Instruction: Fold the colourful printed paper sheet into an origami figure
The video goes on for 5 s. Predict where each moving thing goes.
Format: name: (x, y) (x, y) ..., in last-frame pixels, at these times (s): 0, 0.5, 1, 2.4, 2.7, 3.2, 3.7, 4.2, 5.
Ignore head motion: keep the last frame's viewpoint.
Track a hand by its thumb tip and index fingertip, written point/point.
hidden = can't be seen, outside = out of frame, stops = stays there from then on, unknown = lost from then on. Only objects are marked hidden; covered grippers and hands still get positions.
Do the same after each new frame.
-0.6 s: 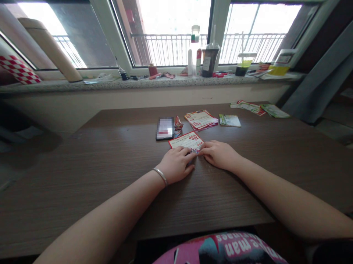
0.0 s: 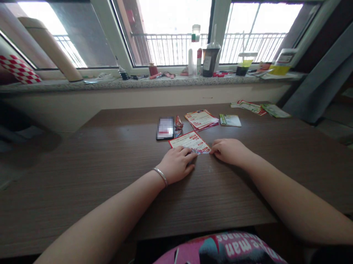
left hand: (195, 166)/(198, 156) (194, 166)/(198, 156) (190, 159)/(194, 146) (183, 147)/(180, 151) (184, 145)/(180, 149) (184, 146)/(180, 148) (188, 147)/(185, 150) (191, 157)/(192, 155) (196, 163)/(199, 154)
right hand: (215, 152)/(211, 155) (217, 148)/(214, 149) (206, 153)/(205, 151) (198, 151)/(202, 154) (199, 150)/(202, 151) stops

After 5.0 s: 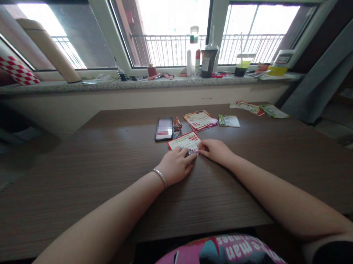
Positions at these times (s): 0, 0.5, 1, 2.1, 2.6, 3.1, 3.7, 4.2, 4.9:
colourful printed paper sheet: (188, 143) (187, 143) (188, 143) (189, 144) (187, 143) (187, 144) (187, 146) (191, 145) (187, 155)
left hand: (193, 164)/(196, 156) (193, 165)/(196, 156) (194, 165)/(197, 155) (192, 165)/(196, 156) (193, 165)/(196, 155) (183, 163)/(186, 158) (173, 160)/(173, 163) (184, 161)/(187, 151) (181, 155)/(184, 153)
right hand: (199, 152)/(202, 151) (204, 155)/(198, 156) (204, 155)/(198, 156) (218, 151)/(216, 154) (203, 156)/(199, 157) (203, 155)/(202, 157) (203, 155)/(201, 157) (207, 145)/(202, 143) (201, 160)/(197, 157)

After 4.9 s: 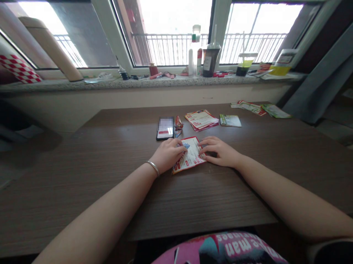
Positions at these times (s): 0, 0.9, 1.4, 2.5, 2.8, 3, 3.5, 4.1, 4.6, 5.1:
colourful printed paper sheet: (190, 154) (196, 149) (202, 146) (205, 147) (206, 148) (208, 148) (206, 150) (211, 146) stops
left hand: (183, 153)/(186, 152) (188, 158)/(189, 156) (190, 167)/(196, 155) (194, 173)/(199, 155) (194, 175)/(200, 156) (194, 178)/(202, 158) (196, 177)/(203, 158) (196, 176)/(203, 158) stops
right hand: (204, 158)/(199, 156) (204, 159)/(204, 161) (206, 152)/(208, 155) (206, 148)/(210, 149) (208, 148)/(212, 149) (211, 148)/(215, 149) (206, 150)/(211, 150) (204, 152)/(208, 153) stops

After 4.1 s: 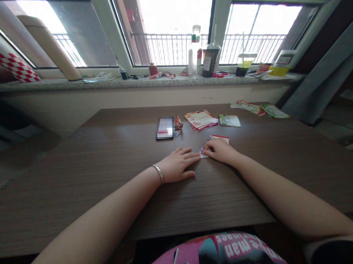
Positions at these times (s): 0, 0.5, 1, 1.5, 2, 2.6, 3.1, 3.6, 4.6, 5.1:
left hand: (196, 176)/(202, 158) (197, 175)/(202, 159) (197, 174)/(201, 160) (196, 174)/(200, 161) (196, 173)/(198, 162) (192, 167)/(199, 155) (191, 170)/(198, 158) (191, 168)/(197, 164) (197, 170)/(199, 161) (195, 167)/(195, 163)

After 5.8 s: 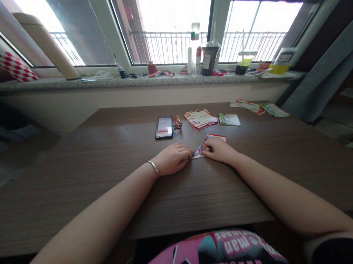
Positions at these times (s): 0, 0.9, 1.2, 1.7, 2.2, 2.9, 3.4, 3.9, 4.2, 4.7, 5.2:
colourful printed paper sheet: (205, 145) (196, 139) (196, 140) (197, 140) (197, 140) (197, 143) (198, 142) (196, 144) (194, 148) stops
left hand: (188, 161)/(194, 159) (191, 168)/(195, 160) (190, 166)/(195, 160) (190, 167)/(195, 160) (190, 168)/(194, 160) (189, 166)/(192, 165) (189, 167)/(191, 168) (192, 167)/(191, 169) (193, 167)/(199, 157) (195, 172)/(198, 154) (196, 175)/(197, 154)
right hand: (201, 153)/(204, 152) (199, 157)/(195, 158) (199, 157)/(198, 157) (199, 156)/(196, 156) (199, 157)/(197, 157) (210, 144)/(211, 146) (212, 141)/(215, 143) (207, 140)/(209, 138) (199, 152)/(202, 143) (202, 143)/(205, 139) (208, 139)/(205, 139)

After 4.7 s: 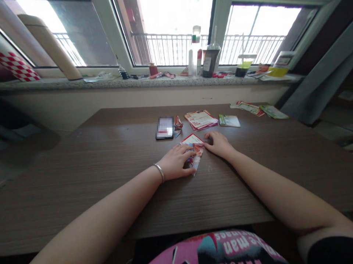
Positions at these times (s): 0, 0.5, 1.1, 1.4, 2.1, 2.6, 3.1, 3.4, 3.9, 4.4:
left hand: (196, 172)/(198, 154) (196, 174)/(198, 153) (193, 164)/(192, 148) (192, 164)/(188, 145) (188, 155)/(184, 136) (184, 155)/(186, 154) (190, 166)/(198, 161) (191, 166)/(199, 160) (192, 166)/(199, 160) (191, 167)/(201, 163)
right hand: (203, 143)/(205, 140) (208, 140)/(205, 139) (202, 143)/(199, 143) (207, 139)/(203, 144) (204, 155)/(196, 150) (204, 153)/(196, 148) (204, 152)/(197, 150) (204, 159)/(200, 153) (202, 152)/(200, 151) (204, 147)/(203, 146)

